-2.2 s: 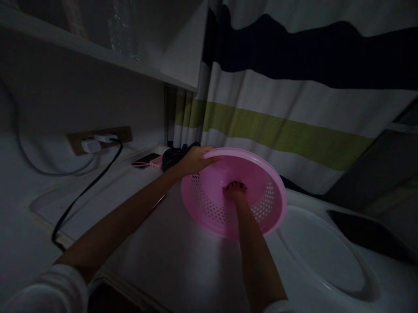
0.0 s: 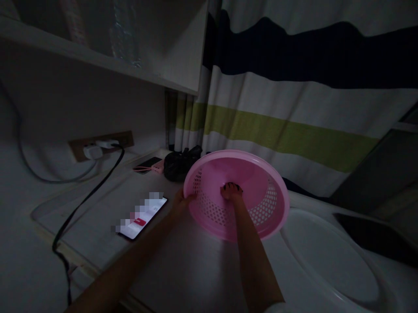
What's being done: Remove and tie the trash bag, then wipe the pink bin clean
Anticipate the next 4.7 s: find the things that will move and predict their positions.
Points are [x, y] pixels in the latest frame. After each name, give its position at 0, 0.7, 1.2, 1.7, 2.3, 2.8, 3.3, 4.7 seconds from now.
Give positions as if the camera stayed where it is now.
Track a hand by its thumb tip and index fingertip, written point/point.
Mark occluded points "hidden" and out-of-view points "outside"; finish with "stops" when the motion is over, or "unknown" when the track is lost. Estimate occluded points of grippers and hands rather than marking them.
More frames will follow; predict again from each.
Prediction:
pink plastic bin: [236, 196] [247, 198] [255, 204] [256, 203] [252, 200] [249, 199] [250, 196] [241, 199]
small dark wiping cloth: [231, 188] [230, 193] [234, 211] [231, 205] [229, 198] [227, 202] [229, 187] [234, 208]
left hand: [198, 194]/[196, 185] [211, 213]/[208, 198] [210, 220]/[212, 205] [210, 226]/[214, 211] [210, 224]/[213, 209] [212, 222]/[212, 207] [212, 209]/[212, 203] [202, 185]/[200, 178]
right hand: [221, 188]/[226, 185] [222, 193]/[224, 188] [227, 217]/[227, 206] unknown

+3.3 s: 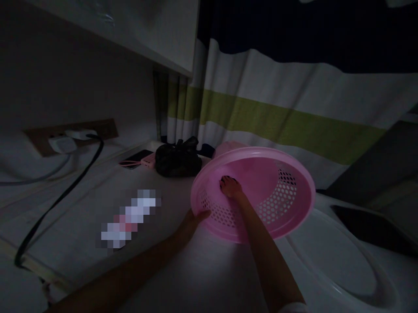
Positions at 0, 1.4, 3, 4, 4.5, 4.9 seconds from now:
pink plastic bin: [253, 194] [243, 198] [256, 202] [245, 193] [246, 192] [247, 196]
small dark wiping cloth: [227, 182] [234, 205] [232, 196] [231, 187] [231, 183] [230, 189]
left hand: [210, 210]/[210, 202] [198, 183]/[196, 174] [209, 173]/[208, 153] [193, 184]/[186, 172] [191, 187]/[183, 172] [194, 193]/[183, 175]
right hand: [221, 182]/[221, 179] [223, 204]/[227, 201] [226, 198]/[227, 194] unknown

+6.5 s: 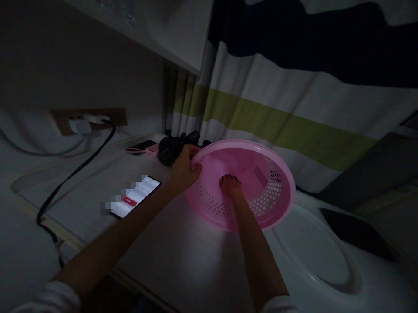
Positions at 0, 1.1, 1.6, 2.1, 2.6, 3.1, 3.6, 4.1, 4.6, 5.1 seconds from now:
pink plastic bin: [240, 185] [244, 191] [243, 192] [245, 191] [247, 193] [240, 189] [242, 187] [243, 191] stops
small dark wiping cloth: [229, 180] [229, 195] [227, 190] [225, 186] [227, 198] [224, 183] [224, 178] [226, 181] [227, 197] [224, 191]
left hand: [198, 164]/[198, 152] [196, 182]/[200, 169] [193, 181]/[197, 174] [198, 186]/[190, 164] [199, 192]/[191, 172] [195, 197]/[183, 176] [191, 191]/[186, 175] [198, 176]/[198, 158] [197, 182]/[197, 164] [196, 182]/[196, 170]
right hand: [222, 180]/[224, 179] [223, 198]/[223, 195] unknown

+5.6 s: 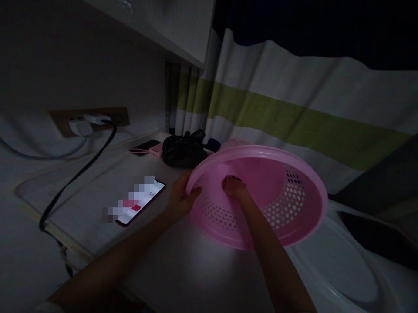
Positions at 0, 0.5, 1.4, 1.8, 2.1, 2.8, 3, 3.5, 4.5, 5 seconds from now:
pink plastic bin: [257, 197] [255, 195] [253, 195] [253, 194] [253, 194] [247, 193] [245, 193] [239, 187] [249, 193] [257, 197]
small dark wiping cloth: [231, 181] [233, 181] [230, 199] [224, 186] [227, 179] [228, 179] [230, 180] [232, 180] [229, 186] [227, 201]
left hand: [201, 185]/[201, 173] [200, 182]/[194, 163] [198, 185]/[196, 165] [198, 184]/[197, 166] [196, 182]/[196, 168] [185, 182]/[186, 160] [187, 175]/[186, 160] [188, 172]/[187, 161] [193, 181]/[190, 164] [197, 189]/[189, 166]
right hand: [225, 180]/[226, 181] [225, 180]/[226, 179] [222, 203]/[222, 197] [218, 185]/[220, 186] [221, 179]/[223, 179] [222, 177]/[224, 179] [223, 177]/[225, 179] [225, 179]/[227, 179] [221, 188]/[225, 187] [222, 205]/[221, 204]

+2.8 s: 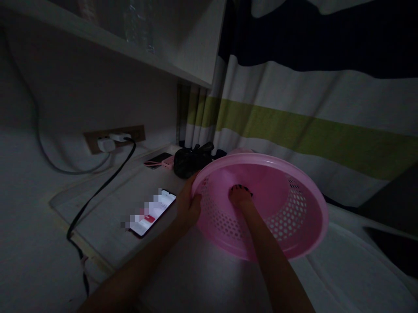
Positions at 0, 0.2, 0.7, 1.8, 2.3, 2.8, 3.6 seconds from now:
pink plastic bin: [260, 205] [259, 206] [251, 199] [262, 205] [272, 211] [266, 208] [262, 201]
small dark wiping cloth: [238, 190] [241, 192] [243, 192] [240, 198] [239, 214] [237, 208] [240, 189]
left hand: [199, 194]/[199, 173] [200, 187]/[199, 173] [201, 184]/[199, 174] [206, 193]/[202, 177] [211, 201]/[203, 179] [211, 197]/[203, 180] [207, 193]/[200, 181]
right hand: [233, 189]/[235, 190] [233, 189]/[236, 190] [235, 190]/[237, 190] [232, 200]/[236, 198] [235, 218]/[233, 216] [232, 210]/[231, 210] [231, 194]/[234, 190]

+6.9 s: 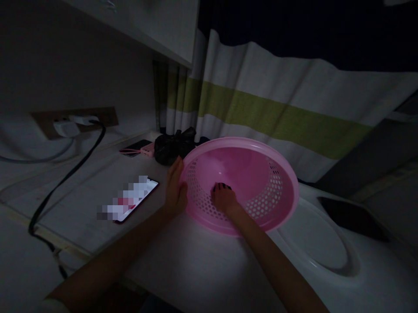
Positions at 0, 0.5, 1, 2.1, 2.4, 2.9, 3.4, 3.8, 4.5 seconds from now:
small dark wiping cloth: [220, 190] [221, 183] [222, 173] [219, 188] [222, 192] [221, 181] [224, 174] [224, 175] [223, 189]
left hand: [188, 182]/[182, 163] [190, 176]/[184, 162] [187, 176]/[184, 164] [185, 182]/[179, 159] [187, 186]/[180, 162] [187, 186]/[184, 163] [189, 186]/[184, 172] [189, 178]/[179, 161] [187, 181]/[185, 163]
right hand: [214, 189]/[217, 184] [216, 184]/[217, 183] [214, 174]/[218, 174] [212, 190]/[214, 185] [214, 195]/[217, 190] [216, 181]/[217, 180] [217, 173]/[219, 175] [217, 175]/[218, 175] [216, 191]/[218, 188]

